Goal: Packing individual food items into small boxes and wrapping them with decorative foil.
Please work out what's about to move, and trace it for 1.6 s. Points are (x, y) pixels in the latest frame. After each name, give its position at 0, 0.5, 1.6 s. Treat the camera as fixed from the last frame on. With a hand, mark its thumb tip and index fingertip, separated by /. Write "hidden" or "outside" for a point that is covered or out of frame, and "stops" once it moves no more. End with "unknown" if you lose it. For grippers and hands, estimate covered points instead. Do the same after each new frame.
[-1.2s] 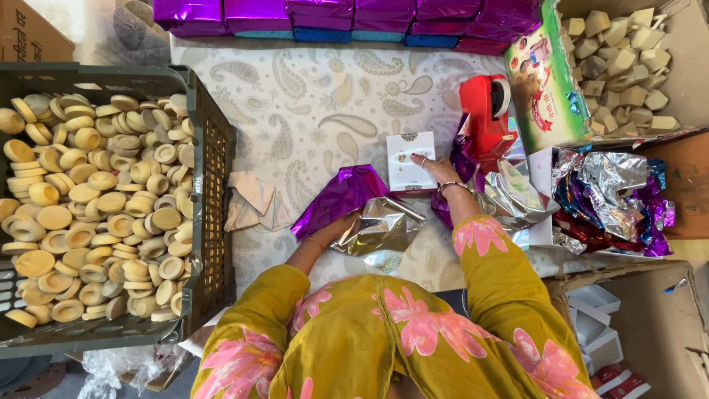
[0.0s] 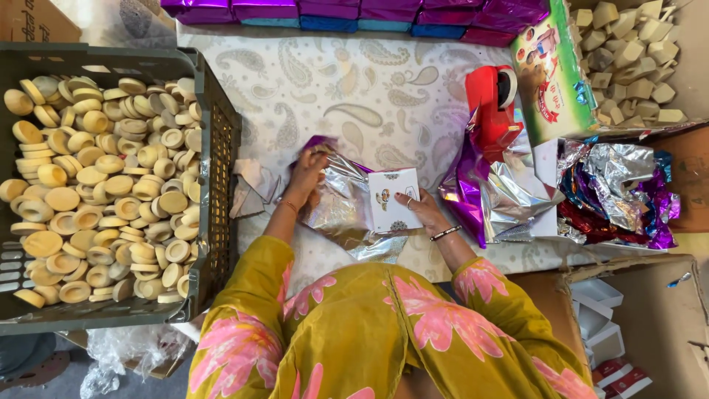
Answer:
small white printed box: (394, 201) (394, 200) (379, 185)
left hand: (324, 156)/(317, 148) (342, 191)/(338, 170) (347, 214)/(358, 176)
right hand: (397, 197)/(399, 190) (398, 196)/(403, 192) (385, 183)/(389, 173)

